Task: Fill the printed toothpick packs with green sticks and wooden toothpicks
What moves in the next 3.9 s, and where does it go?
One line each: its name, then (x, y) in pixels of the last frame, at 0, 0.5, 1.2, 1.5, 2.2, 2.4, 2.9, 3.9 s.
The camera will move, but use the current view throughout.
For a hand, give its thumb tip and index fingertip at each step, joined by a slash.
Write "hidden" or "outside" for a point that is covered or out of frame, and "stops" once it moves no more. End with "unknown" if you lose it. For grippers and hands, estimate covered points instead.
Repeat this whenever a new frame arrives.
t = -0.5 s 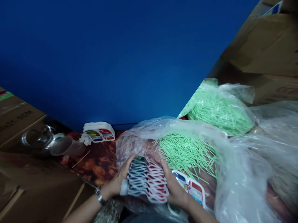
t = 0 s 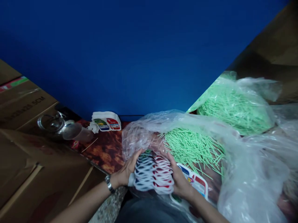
stack of printed toothpick packs: (153, 173) (153, 168) (150, 165) (150, 165) (150, 166) (150, 165) (149, 166) (151, 167)
left hand: (143, 184)/(139, 151) (144, 179)/(139, 148) (145, 176)/(141, 150) stops
right hand: (159, 184)/(168, 154) (159, 181)/(169, 151) (151, 193)/(144, 180) (146, 186)/(139, 177) (147, 184)/(142, 179) (144, 186)/(141, 177) (144, 183)/(140, 170) (161, 190)/(159, 157)

